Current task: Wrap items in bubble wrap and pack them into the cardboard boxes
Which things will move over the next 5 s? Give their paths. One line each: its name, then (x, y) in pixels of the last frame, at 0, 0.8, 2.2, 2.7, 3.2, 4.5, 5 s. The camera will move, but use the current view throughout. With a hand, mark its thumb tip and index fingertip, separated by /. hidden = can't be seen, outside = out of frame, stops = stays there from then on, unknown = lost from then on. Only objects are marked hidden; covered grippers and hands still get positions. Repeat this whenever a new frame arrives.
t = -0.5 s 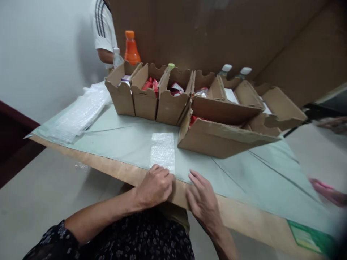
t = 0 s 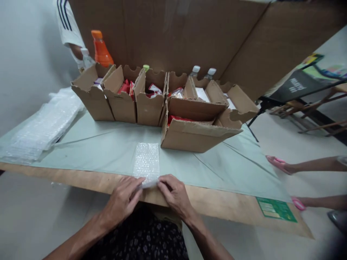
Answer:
bubble wrap sheet: (147, 164) (143, 164) (156, 183) (251, 125) (198, 120) (153, 166) (197, 169)
cardboard box of red snack packets: (195, 127) (195, 127) (195, 127) (195, 127) (195, 127) (167, 158) (232, 159)
left hand: (138, 188)/(146, 179) (135, 180)/(142, 175) (148, 184)/(146, 162) (170, 134)/(177, 132) (169, 140)/(176, 138) unknown
right hand: (159, 182)/(156, 184) (153, 176)/(147, 174) (164, 188)/(161, 176) (260, 128)/(257, 122) (203, 113)/(201, 118) (192, 168)/(195, 151) (245, 177)/(245, 168)

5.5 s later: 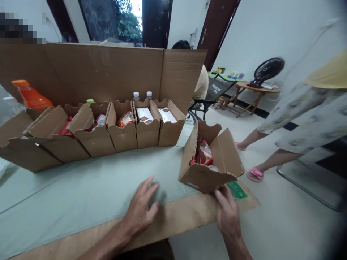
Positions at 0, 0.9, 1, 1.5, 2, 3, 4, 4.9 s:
cardboard box of red snack packets: (209, 160) (194, 124) (194, 124) (185, 124) (165, 125) stops
cardboard box with white carton: (170, 122) (170, 122) (170, 122) (170, 122) (170, 122) (184, 193) (112, 144) (113, 145)
left hand: (154, 202)/(160, 185) (142, 193)/(149, 186) (142, 194)/(150, 187) (142, 194)/(150, 187) (143, 195)/(150, 187) (146, 186)/(140, 161) (100, 172)/(101, 160) outside
right hand: (214, 188)/(214, 173) (195, 141)/(195, 133) (194, 140)/(192, 132) (185, 140)/(184, 132) (190, 135)/(193, 133) unknown

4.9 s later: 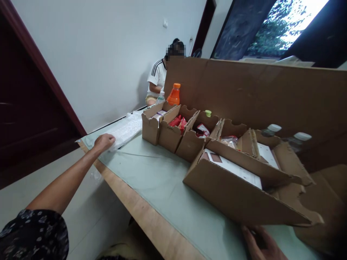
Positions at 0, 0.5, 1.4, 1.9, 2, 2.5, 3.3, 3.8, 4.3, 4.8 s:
bubble wrap sheet: (124, 132) (122, 133) (155, 239) (158, 208) (158, 207) (164, 187) (166, 195) (164, 200) (164, 200) (164, 196)
left hand: (112, 139)/(114, 139) (122, 134)/(117, 134) outside (146, 246)/(149, 242) (147, 243)/(149, 242) (147, 225)/(157, 219) (153, 213)/(160, 211) (151, 218)/(158, 213) (152, 208)/(158, 201) (149, 207)/(150, 199)

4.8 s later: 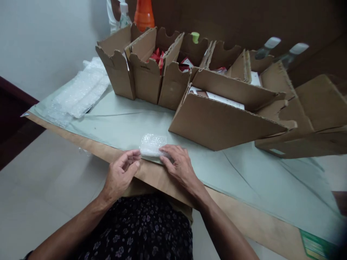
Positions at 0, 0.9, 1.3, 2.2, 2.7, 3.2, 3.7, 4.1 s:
cardboard box with white carton: (223, 110) (223, 110) (223, 110) (223, 110) (220, 117) (213, 126) (201, 138) (201, 136)
bubble wrap sheet: (152, 147) (186, 182) (300, 109) (264, 114) (262, 116) (274, 129) (252, 141) (243, 137)
left hand: (138, 159)/(138, 153) (179, 188)/(185, 177) (198, 111)/(212, 97) (196, 112)/(209, 90) (197, 127)/(189, 112) (177, 147)/(168, 130) (167, 155)/(157, 146) (163, 154)/(154, 135)
right hand: (162, 154)/(159, 149) (191, 184)/(188, 179) (320, 94)/(331, 85) (284, 107)/(276, 109) (244, 144)/(246, 134) (254, 169)/(267, 150) (239, 173)/(248, 154) (235, 174)/(248, 157)

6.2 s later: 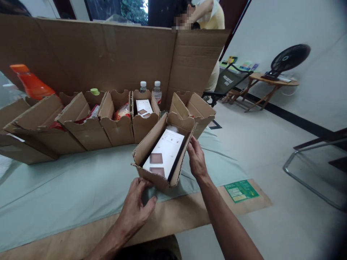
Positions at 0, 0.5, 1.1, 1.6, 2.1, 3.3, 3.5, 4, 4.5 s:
cardboard box with white carton: (164, 152) (171, 144) (178, 131) (171, 118) (169, 115) stops
bubble wrap sheet: (172, 129) (168, 123) (167, 115) hidden hidden hidden hidden hidden hidden
cardboard box with white carton: (145, 113) (145, 113) (145, 113) (145, 113) (145, 113) (170, 175) (174, 179) (114, 144) (105, 144)
left hand: (153, 196)/(154, 189) (166, 193)/(169, 179) (176, 176)/(178, 162) (168, 155)/(169, 145) (128, 189)/(134, 182) (116, 185)/(112, 169) (134, 190)/(128, 165) (95, 165)/(90, 152) (76, 179)/(72, 165)
right hand: (187, 142)/(186, 133) (187, 139)/(181, 130) (199, 140)/(187, 137) (185, 143)/(180, 141) (164, 150)/(161, 140) (230, 214)/(233, 182) (212, 223)/(221, 193) (147, 159)/(147, 144) (147, 168)/(150, 157)

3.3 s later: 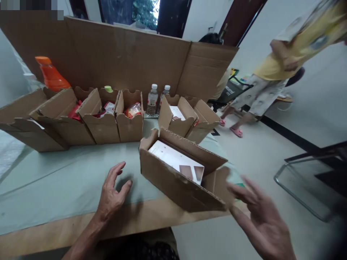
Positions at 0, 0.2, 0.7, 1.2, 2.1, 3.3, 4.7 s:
cardboard box with white carton: (182, 170) (186, 174) (132, 138) (126, 138) stops
bubble wrap sheet: hidden hidden hidden outside outside (133, 188) (122, 190)
left hand: (128, 178)/(124, 163) (145, 182)/(139, 160) (108, 157)/(103, 145) (87, 170)/(84, 156) outside (94, 189)/(101, 181) (112, 198)/(120, 188)
right hand: (233, 207)/(237, 180) (215, 216)/(223, 191) (156, 157)/(157, 143) (154, 165)/(156, 156) (161, 165)/(160, 159) (160, 176)/(158, 172) (140, 194)/(134, 187)

